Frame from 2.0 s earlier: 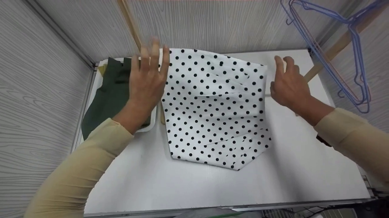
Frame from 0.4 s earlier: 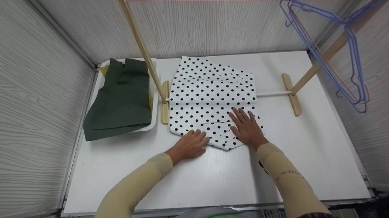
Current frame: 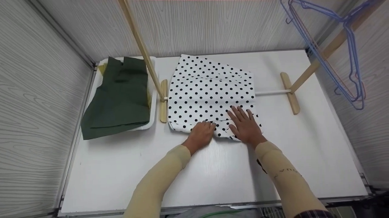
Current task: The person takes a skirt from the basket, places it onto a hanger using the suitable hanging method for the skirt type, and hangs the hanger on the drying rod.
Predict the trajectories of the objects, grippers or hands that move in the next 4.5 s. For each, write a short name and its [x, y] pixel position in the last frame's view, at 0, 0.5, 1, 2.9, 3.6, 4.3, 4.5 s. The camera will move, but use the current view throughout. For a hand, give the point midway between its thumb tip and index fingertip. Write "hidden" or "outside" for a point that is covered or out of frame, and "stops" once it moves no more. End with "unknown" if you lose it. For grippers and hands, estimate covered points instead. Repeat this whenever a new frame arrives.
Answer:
blue wire hanger: [329, 46] [329, 46] [329, 46] [329, 46] [329, 46] [319, 46] [314, 39]

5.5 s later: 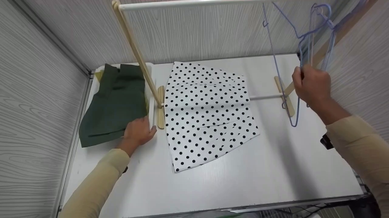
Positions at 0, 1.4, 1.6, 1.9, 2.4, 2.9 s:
white polka-dot skirt: [208, 113] [208, 113] [208, 113] [208, 113] [204, 109] [201, 104]
blue wire hanger: [290, 58] [265, 103] [265, 103] [265, 103] [264, 102] [262, 101]
left hand: [148, 122] [213, 120] [224, 124] [239, 131] unknown
right hand: [296, 72] [272, 109] stops

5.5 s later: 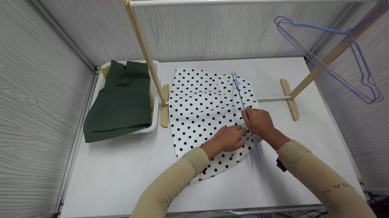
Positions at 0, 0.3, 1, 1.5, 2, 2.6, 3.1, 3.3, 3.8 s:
white polka-dot skirt: hidden [208, 118] [211, 117] [211, 117] [210, 115] [215, 122] stops
blue wire hanger: hidden [243, 112] [240, 117] [235, 116] [233, 113] [222, 110] [218, 110] stops

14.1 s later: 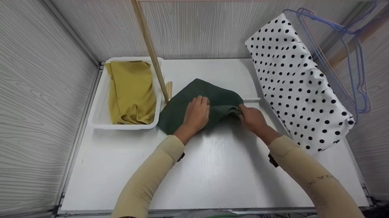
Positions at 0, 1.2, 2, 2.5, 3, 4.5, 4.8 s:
dark green skirt: hidden [209, 121] [214, 126] [213, 121] [214, 119] [215, 116] [218, 115]

